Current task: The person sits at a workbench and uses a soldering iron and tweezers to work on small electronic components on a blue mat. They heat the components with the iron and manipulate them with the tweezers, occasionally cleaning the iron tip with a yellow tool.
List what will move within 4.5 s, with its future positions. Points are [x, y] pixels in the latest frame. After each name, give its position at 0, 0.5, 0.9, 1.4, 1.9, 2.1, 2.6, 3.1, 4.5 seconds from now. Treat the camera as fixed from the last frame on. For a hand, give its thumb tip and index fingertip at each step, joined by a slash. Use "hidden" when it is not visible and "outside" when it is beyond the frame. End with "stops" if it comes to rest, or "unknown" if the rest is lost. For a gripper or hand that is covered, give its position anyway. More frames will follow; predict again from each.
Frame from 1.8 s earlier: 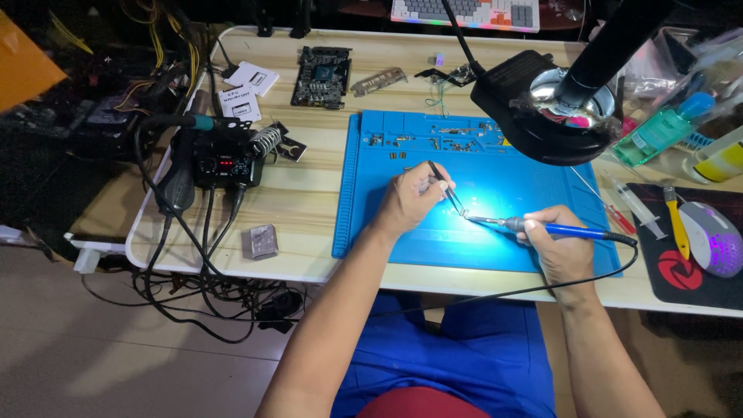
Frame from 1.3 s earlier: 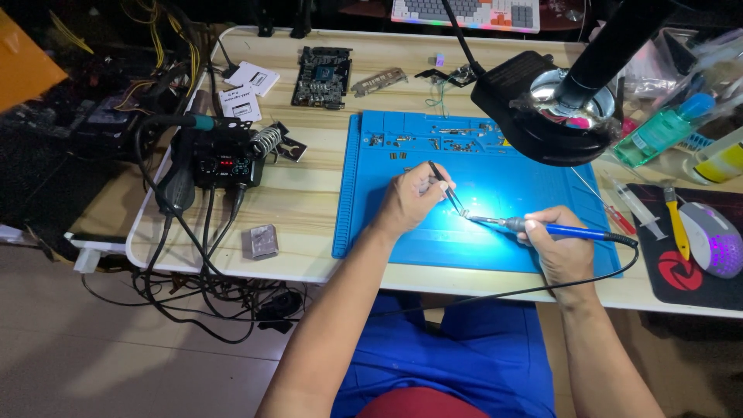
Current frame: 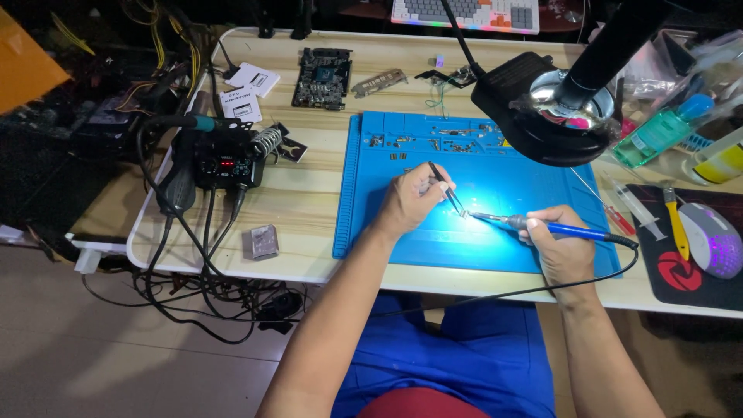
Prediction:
blue soldering iron: [553, 228] [557, 229] [562, 224] stops
black tweezers: [446, 188] [446, 188] [446, 188] [442, 182] [402, 146] [387, 133] [371, 131] [372, 133] [399, 156]
tiny gold electronic component: [464, 214] [463, 214] [463, 213] [457, 207] [417, 168] [401, 154] [386, 155] [387, 155] hidden
left hand: [445, 184]/[452, 180] [446, 184]/[452, 180] [445, 184]/[449, 181] [441, 180]/[446, 177] [401, 146]/[408, 143] [385, 131]/[390, 130] [369, 130]/[374, 127] [370, 132]/[375, 129] [396, 155]/[402, 152]
right hand: [528, 219]/[528, 213] [535, 216]/[535, 211] [546, 211]/[546, 208] [553, 212]/[552, 209] stops

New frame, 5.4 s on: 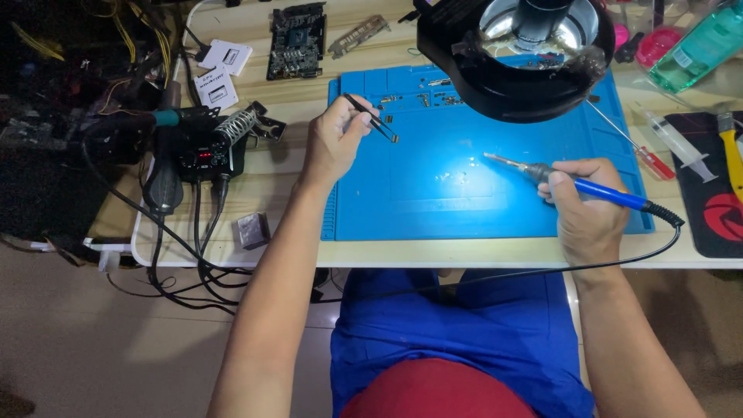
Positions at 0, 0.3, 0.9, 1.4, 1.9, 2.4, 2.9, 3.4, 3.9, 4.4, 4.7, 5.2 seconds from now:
blue soldering iron: [575, 183] [575, 184] [576, 184] [579, 184] outside outside outside [660, 388] [577, 188] [546, 171] [546, 173] [553, 174]
black tweezers: [370, 117] [374, 115] [376, 119] [415, 139] [423, 153] [420, 152] [416, 151] [419, 152] [419, 155] [415, 152] [414, 151] [421, 151]
tiny gold electronic component: [395, 139] [395, 139] [399, 142] [446, 162] [454, 176] [451, 175] [446, 174] stops
left hand: [363, 115]/[373, 112] [370, 112]/[378, 113] [372, 118]/[381, 116] [412, 136]/[424, 135] [425, 151]/[430, 147] [425, 147]/[426, 143] [417, 148]/[422, 143] [417, 152]/[426, 147] [418, 151]/[426, 149] [418, 150]/[422, 150] [414, 147]/[420, 146] [419, 145]/[424, 141]
right hand: [557, 169]/[557, 164] [558, 168]/[558, 164] [558, 168]/[559, 163] [562, 169]/[563, 164] outside [658, 415]/[664, 406] [670, 397]/[670, 388] [640, 369]/[654, 361] [555, 173]/[559, 158] [523, 164]/[529, 149] [522, 164]/[527, 152] [528, 160]/[533, 149]

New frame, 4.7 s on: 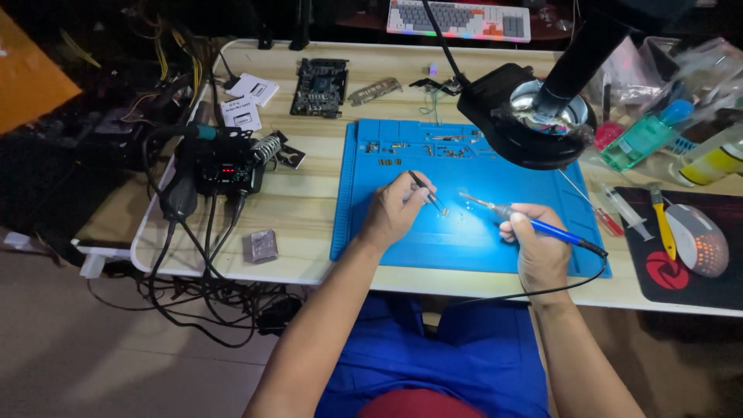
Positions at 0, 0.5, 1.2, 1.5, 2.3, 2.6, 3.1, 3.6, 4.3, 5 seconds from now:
blue soldering iron: [531, 222] [537, 223] [535, 225] [535, 225] [542, 228] [543, 228] [537, 230] [542, 231] [539, 237] [536, 236]
black tweezers: [426, 192] [431, 192] [433, 190] [435, 186] [446, 190] stops
tiny gold electronic component: [445, 212] [448, 212] [451, 210] [450, 208] [461, 212] [463, 212] [459, 214] stops
left hand: [428, 188]/[431, 188] [431, 187]/[434, 184] [431, 186]/[434, 182] [433, 183]/[437, 179] [445, 185]/[450, 181] [446, 188]/[452, 183] [441, 188]/[446, 183] stops
right hand: [512, 212]/[515, 204] [518, 209]/[521, 202] [520, 212]/[522, 205] [520, 213]/[522, 206] [525, 214]/[526, 207] [526, 214]/[528, 208] [521, 217]/[522, 210] [524, 219]/[523, 213] [524, 229]/[522, 221] [519, 229]/[518, 222]

